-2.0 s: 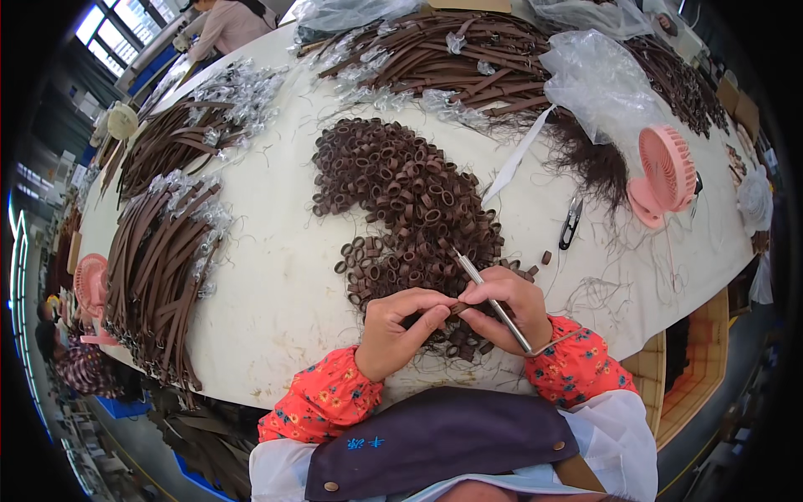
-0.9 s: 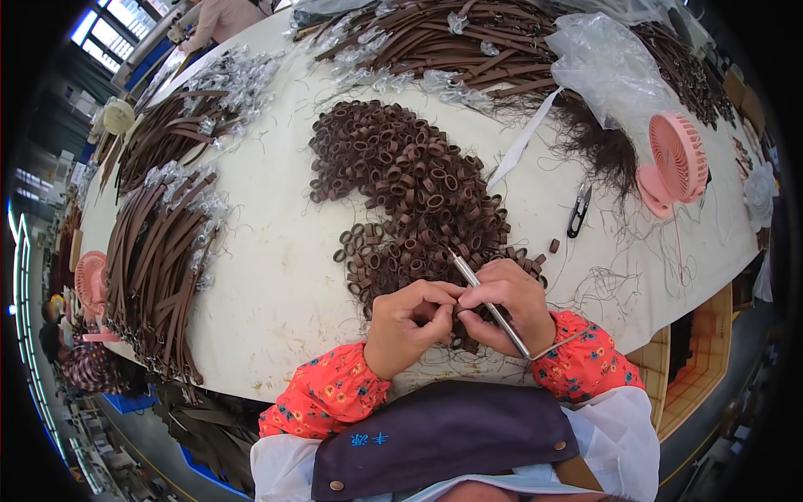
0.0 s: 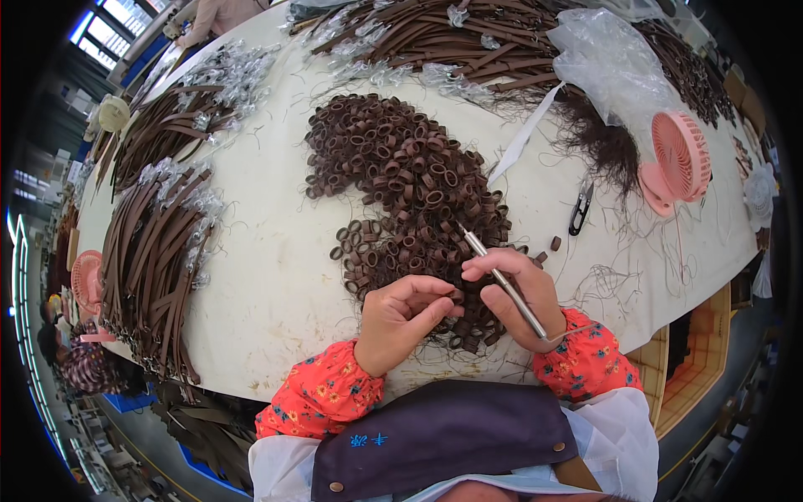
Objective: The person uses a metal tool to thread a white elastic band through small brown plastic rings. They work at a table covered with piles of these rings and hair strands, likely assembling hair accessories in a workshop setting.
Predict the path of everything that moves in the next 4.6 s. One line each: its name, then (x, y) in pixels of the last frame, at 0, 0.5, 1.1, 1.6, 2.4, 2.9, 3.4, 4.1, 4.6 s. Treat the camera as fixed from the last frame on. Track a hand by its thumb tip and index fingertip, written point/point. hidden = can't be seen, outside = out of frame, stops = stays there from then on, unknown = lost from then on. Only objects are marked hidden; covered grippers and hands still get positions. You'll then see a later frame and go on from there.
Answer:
silver pen-shaped metal tool: (506, 285) (531, 276) (529, 277) (529, 276) (537, 259) (531, 263) (536, 272) (517, 285) (486, 302)
small brown ring: hidden hidden hidden hidden hidden hidden hidden (405, 286) (449, 295)
left hand: (445, 308)/(447, 288) (445, 308)/(440, 296) (445, 310)/(440, 298) (445, 309)/(441, 300) (440, 302)/(434, 268) (456, 321)/(461, 315) (429, 303)/(444, 280) (398, 261)/(405, 259) (439, 291)/(445, 283)
right hand: (484, 291)/(482, 264) (516, 276)/(498, 291) (510, 279)/(494, 291) (511, 278)/(493, 292) (533, 252)/(505, 261) (529, 258)/(500, 268) (516, 263)/(498, 253) (484, 285)/(483, 273) (461, 303)/(463, 293)

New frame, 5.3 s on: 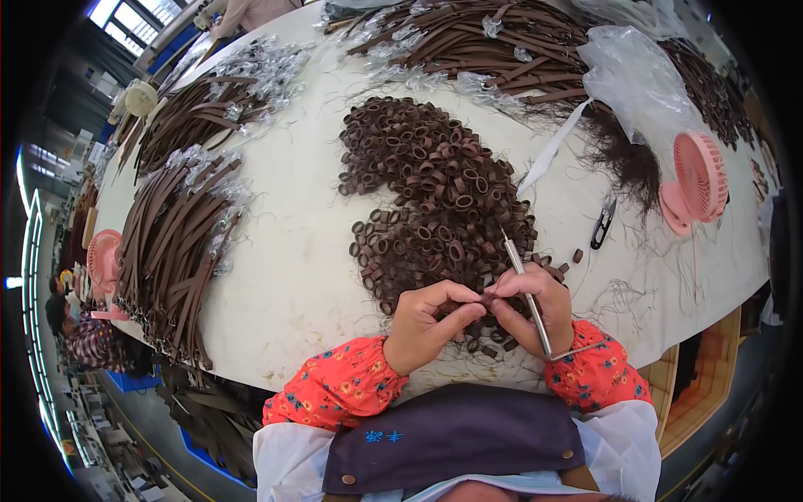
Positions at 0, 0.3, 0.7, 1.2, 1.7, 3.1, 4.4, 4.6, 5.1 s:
silver pen-shaped metal tool: (528, 296) (522, 304) (536, 287) (532, 295) (514, 308) (546, 285) (516, 315) (520, 302) (545, 285)
left hand: (472, 309)/(478, 300) (475, 306)/(479, 302) (468, 297)/(468, 292) (475, 309)/(482, 285) (466, 302)/(472, 298) (462, 299)/(467, 295) (472, 302)/(477, 295) (464, 297)/(467, 294) (462, 297)/(465, 295)
right hand: (494, 306)/(503, 289) (492, 308)/(495, 297) (501, 303)/(510, 280) (499, 306)/(508, 288) (487, 316)/(494, 302) (531, 288)/(508, 297) (492, 312)/(500, 296) (497, 303)/(501, 282) (528, 289)/(510, 297)

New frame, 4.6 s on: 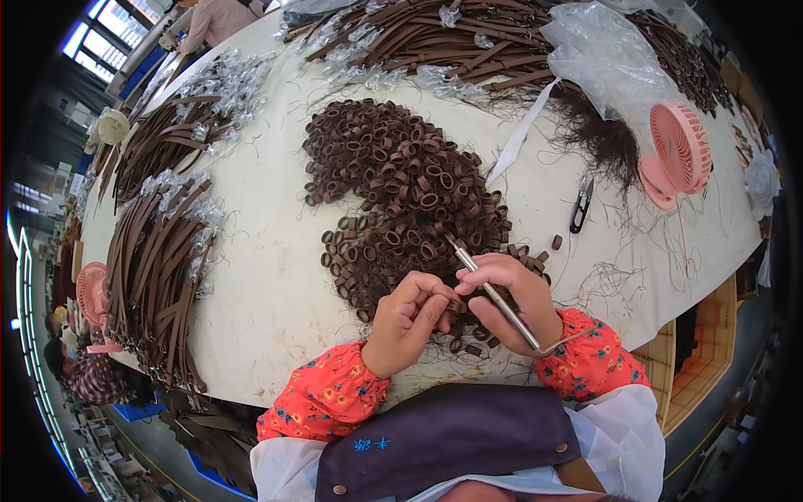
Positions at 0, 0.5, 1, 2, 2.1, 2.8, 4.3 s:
silver pen-shaped metal tool: (497, 299) (522, 279) (524, 283) (503, 297) (504, 294) (535, 282) (542, 284)
small brown ring: (457, 305) (454, 308) (450, 305) (460, 297) (462, 296) (444, 287) hidden
left hand: (440, 297)/(444, 295) (438, 298)/(442, 295) (435, 296)/(438, 292) (450, 308)/(451, 284) (451, 308)/(452, 284) (436, 294)/(437, 289) (426, 288)/(433, 272)
right hand: (474, 302)/(475, 280) (503, 285)/(486, 295) (494, 294)/(485, 290) (471, 304)/(478, 277) (471, 304)/(478, 276) (515, 284)/(499, 281) (522, 280)/(506, 281)

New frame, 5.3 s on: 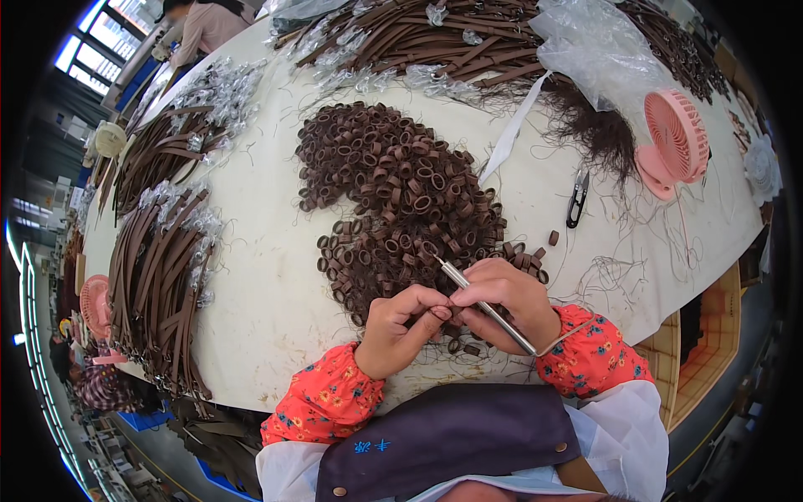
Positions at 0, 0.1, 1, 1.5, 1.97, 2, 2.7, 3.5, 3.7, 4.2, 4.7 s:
silver pen-shaped metal tool: (488, 309) (494, 305) (493, 306) (523, 279) (519, 275) (519, 276) (480, 301) (512, 279) (513, 279) (481, 304) (505, 286)
small brown ring: (452, 310) (456, 305) (455, 303) (450, 305) (449, 307) (450, 307) (448, 303) (445, 306) (445, 306) (449, 303) (464, 291)
left hand: (441, 306)/(447, 305) (437, 303)/(442, 298) (441, 306)/(445, 294) (432, 300)/(434, 292) (433, 297)/(438, 292) (433, 297)/(438, 292) (435, 298)/(436, 291) (428, 297)/(428, 289) (427, 297)/(428, 289) (435, 299)/(435, 291) (443, 308)/(439, 281)
right hand: (464, 311)/(463, 295) (469, 308)/(469, 290) (469, 306)/(470, 292) (497, 278)/(483, 273) (504, 278)/(485, 292) (504, 279)/(485, 292) (459, 314)/(460, 288) (500, 280)/(481, 292) (501, 281)/(480, 291) (460, 315)/(458, 289) (475, 297)/(482, 264)

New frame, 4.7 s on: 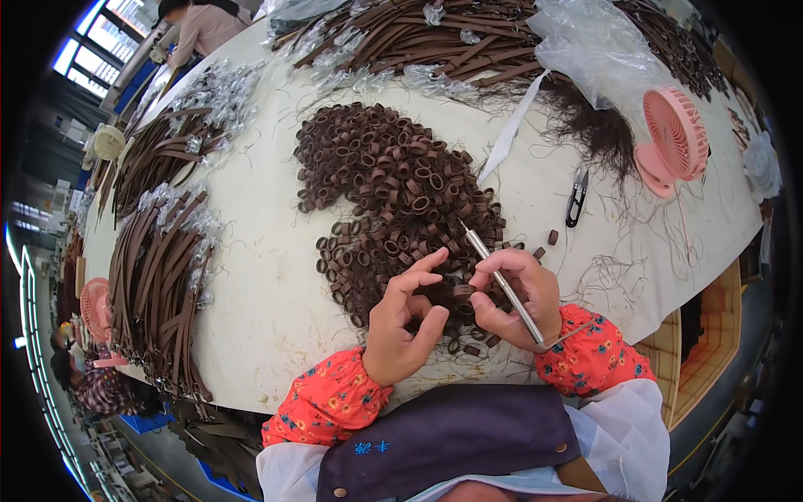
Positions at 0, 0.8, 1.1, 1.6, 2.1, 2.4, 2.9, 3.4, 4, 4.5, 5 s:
silver pen-shaped metal tool: (504, 286) (497, 287) (491, 287) (529, 279) (521, 283) (514, 289) (546, 264) (538, 270) (488, 295) (505, 273) (507, 273)
small brown ring: (463, 291) (454, 293) (446, 294) (438, 286) (445, 291) (442, 291) hidden hidden hidden hidden hidden
left hand: (442, 309)/(438, 281) (454, 306)/(452, 285) (446, 306)/(447, 295) (432, 296)/(431, 290) (434, 300)/(434, 293) (437, 298)/(436, 295) (394, 274)/(395, 270) (440, 315)/(448, 305) (432, 311)/(440, 304) (408, 298)/(423, 285) (409, 290)/(414, 274)
right hand: (474, 298)/(481, 264) (465, 301)/(471, 268) (463, 301)/(466, 268) (510, 278)/(493, 282) (504, 284)/(487, 291) (496, 292)/(480, 293) (526, 259)/(510, 274) (520, 265)/(502, 272) (460, 309)/(463, 278) (481, 274)/(484, 255) (483, 269)/(487, 256)

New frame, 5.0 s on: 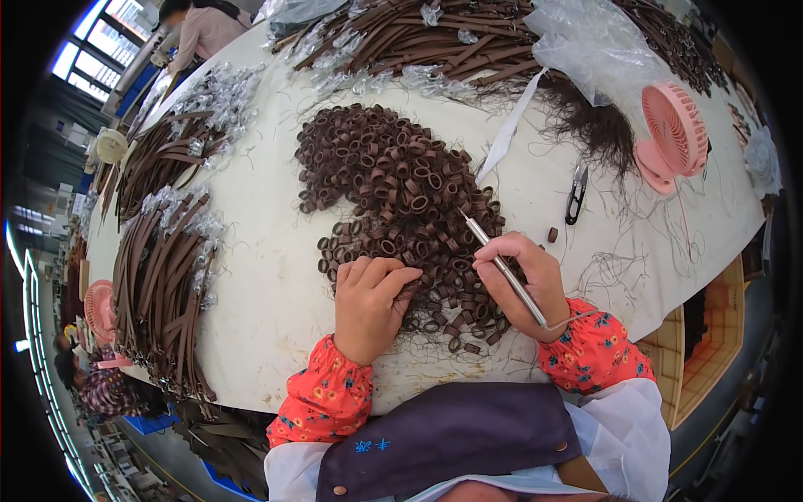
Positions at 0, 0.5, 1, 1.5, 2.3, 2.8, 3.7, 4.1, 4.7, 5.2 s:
silver pen-shaped metal tool: (507, 271) (489, 290) (499, 280) (489, 298) (480, 300) (524, 272) (513, 285) (491, 290) (487, 302) (483, 297)
small brown ring: hidden (437, 297) (471, 279) (455, 296) (448, 298) (449, 304) (449, 303) (460, 292) (456, 297) (447, 301)
left hand: (410, 288)/(415, 272) (426, 296)/(425, 285) (417, 296)/(423, 266) (444, 303)/(445, 291) (435, 299)/(435, 292) (436, 304)/(436, 297) (437, 303)/(435, 296) (430, 294)/(432, 286) (444, 304)/(449, 291) (431, 295)/(436, 290)
right hand: (483, 267)/(486, 254) (461, 302)/(466, 275) (471, 287)/(476, 266) (465, 300)/(463, 284) (461, 308)/(457, 288) (513, 272)/(492, 289) (481, 299)/(480, 285) (471, 297)/(473, 275) (468, 298)/(466, 289) (463, 305)/(463, 283)

